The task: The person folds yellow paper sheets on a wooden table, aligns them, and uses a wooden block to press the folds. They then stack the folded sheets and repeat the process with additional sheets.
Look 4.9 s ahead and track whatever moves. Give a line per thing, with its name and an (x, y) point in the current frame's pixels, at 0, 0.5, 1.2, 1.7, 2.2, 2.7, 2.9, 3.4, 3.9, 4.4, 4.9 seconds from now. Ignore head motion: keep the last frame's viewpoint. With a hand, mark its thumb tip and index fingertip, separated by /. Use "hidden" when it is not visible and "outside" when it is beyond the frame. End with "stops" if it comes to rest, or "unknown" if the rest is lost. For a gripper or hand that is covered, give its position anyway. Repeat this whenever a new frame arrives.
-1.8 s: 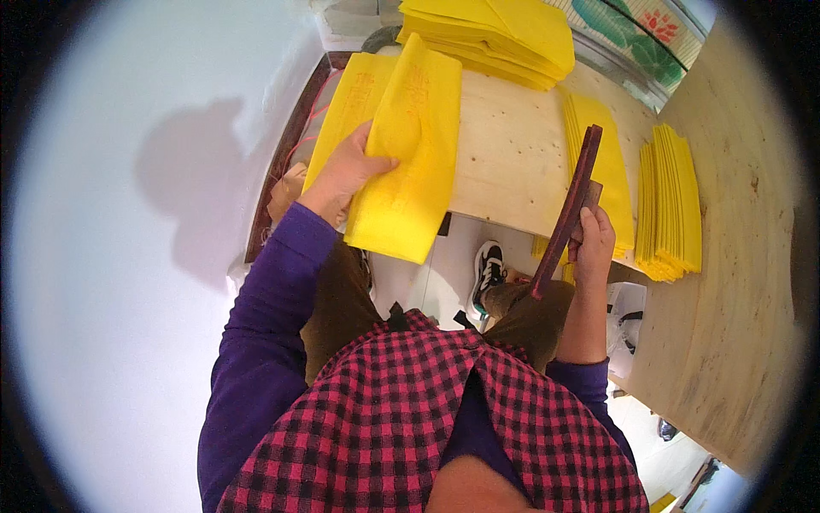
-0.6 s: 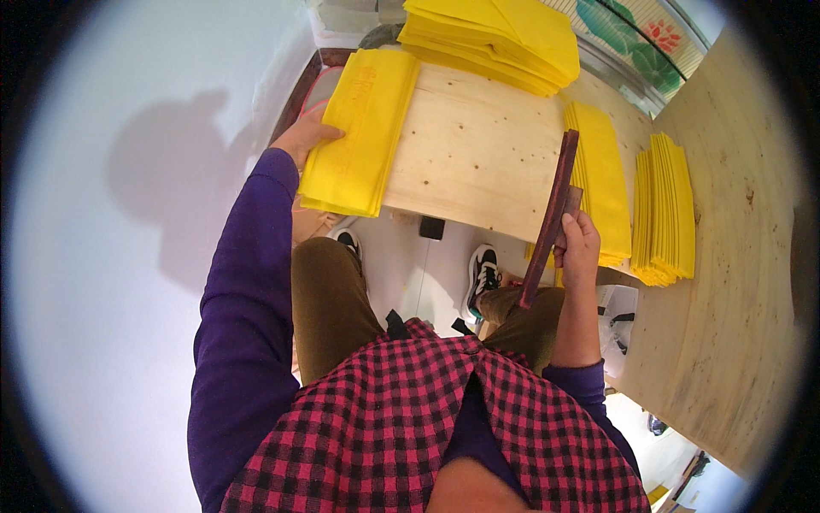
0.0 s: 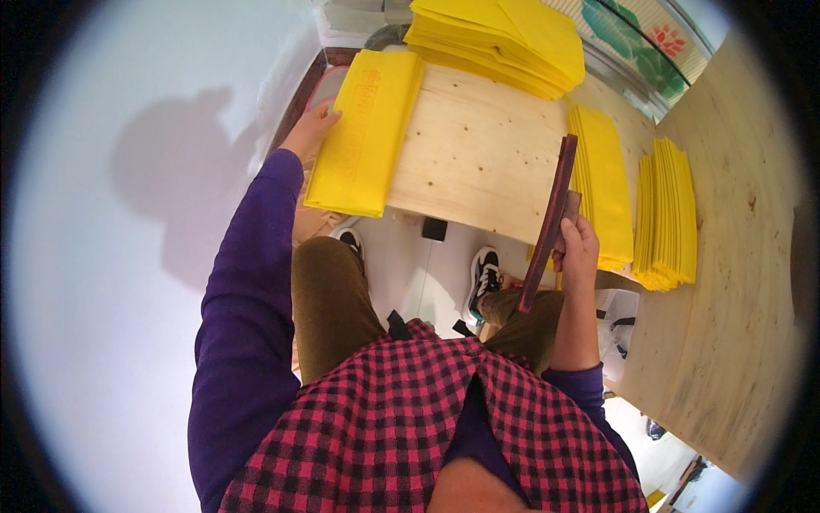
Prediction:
dark red wooden stamp block: (555, 221) (553, 219) (551, 217) (638, 269) (644, 276) (638, 272) (627, 269) (613, 245) (542, 189) (503, 178) (499, 182)
folded yellow paper sheet: (605, 182) (605, 182) (605, 182) (605, 182) (596, 189) (529, 188) (499, 185) (493, 184) stops
left hand: (343, 112)/(340, 109) (348, 113)/(349, 107) (472, 93)/(477, 89) (588, 198)/(584, 200) (587, 189)/(583, 187) (503, 191)/(503, 186) (468, 195)/(468, 189) (444, 231)/(442, 235) (457, 245)/(459, 251) (462, 248)/(465, 253) (464, 247)/(468, 248)
right hand: (567, 217)/(559, 222) (566, 217)/(558, 224) (558, 227)/(551, 230) (642, 280)/(634, 275) (650, 287)/(644, 276) (647, 282)/(644, 271) (643, 275)/(641, 264) (620, 252)/(615, 245) (550, 184)/(552, 191) (504, 164)/(517, 171) (497, 170)/(510, 178)

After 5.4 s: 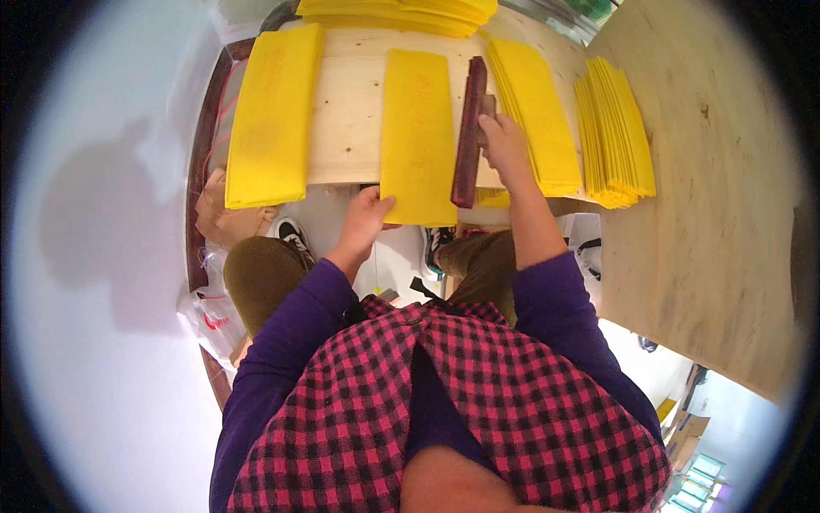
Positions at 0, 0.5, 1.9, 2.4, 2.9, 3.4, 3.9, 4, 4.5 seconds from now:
dark red wooden stamp block: (471, 130) (494, 163) (494, 161) (524, 159) (575, 182) (577, 182) (573, 183) (572, 183) (559, 178)
folded yellow paper sheet: (418, 135) (423, 132) (267, 114) (292, 106) stops
folded yellow paper sheet: (538, 112) (538, 112) (538, 112) (538, 112) (537, 118) (530, 115) (489, 124) (464, 135) (415, 142)
left hand: (392, 193)/(399, 192) (407, 120)/(408, 119) (251, 106)/(251, 89) (349, 75)/(351, 58) (519, 124)/(513, 126) (525, 122)/(515, 116) (463, 125)/(463, 121) (438, 133)/(440, 130) (397, 154)/(377, 130)
right hand: (480, 119)/(480, 132) (506, 160)/(502, 171) (505, 159)/(500, 165) (534, 166)/(526, 165) (584, 190)/(576, 185) (586, 192)/(577, 183) (586, 188)/(577, 187) (585, 186)/(576, 191) (577, 178)/(568, 170)

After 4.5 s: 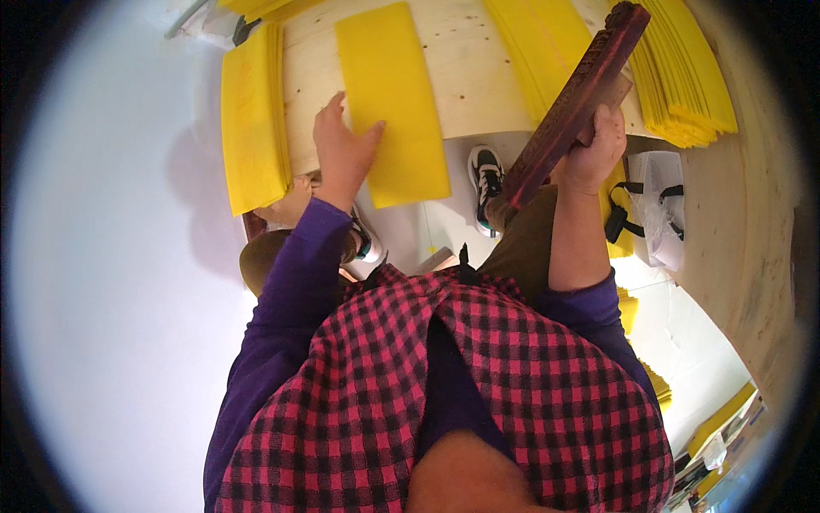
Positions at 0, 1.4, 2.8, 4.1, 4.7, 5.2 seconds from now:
dark red wooden stamp block: (577, 109) (596, 99) (565, 245) (589, 222) stops
folded yellow paper sheet: (392, 103) (394, 100) (382, 106) (379, 104) (427, 108) (462, 122)
left hand: (379, 121)/(351, 102) (395, 112)/(368, 82) (341, 189)/(340, 177) (347, 159)/(360, 153) (415, 156)/(426, 141) (402, 62)/(420, 55)
right hand: (603, 107)/(589, 96) (597, 106)/(585, 94) (557, 245)/(562, 245) (586, 131)/(568, 126) (524, 156)/(493, 155) (539, 203)/(525, 187)

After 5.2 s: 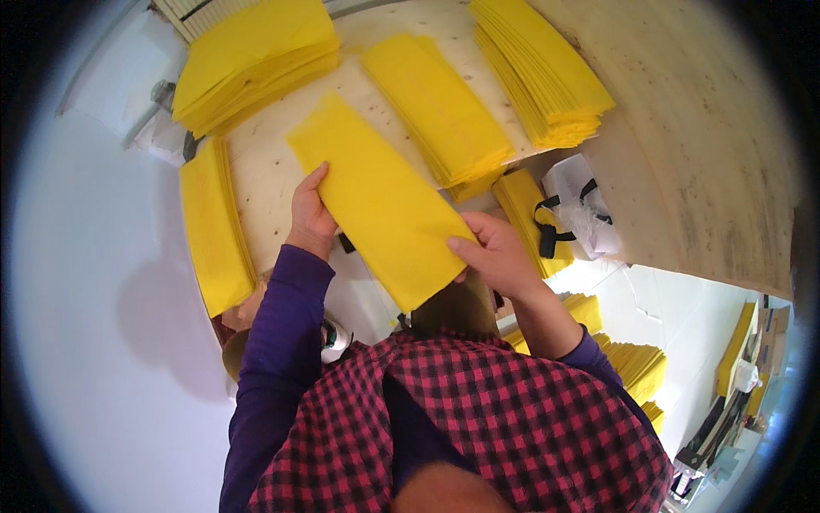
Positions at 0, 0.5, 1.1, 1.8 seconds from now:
folded yellow paper sheet: (382, 199) (434, 110) (437, 117) (450, 162)
stack of folded yellow paper: (436, 110) (436, 110) (434, 118) (451, 166)
left hand: (326, 161)/(339, 152) (385, 68)/(384, 71) (409, 77)/(406, 80) (369, 170)/(354, 167)
right hand: (451, 238)/(439, 231) (496, 146)/(496, 147) (498, 166)/(483, 168) (534, 183)/(533, 174)

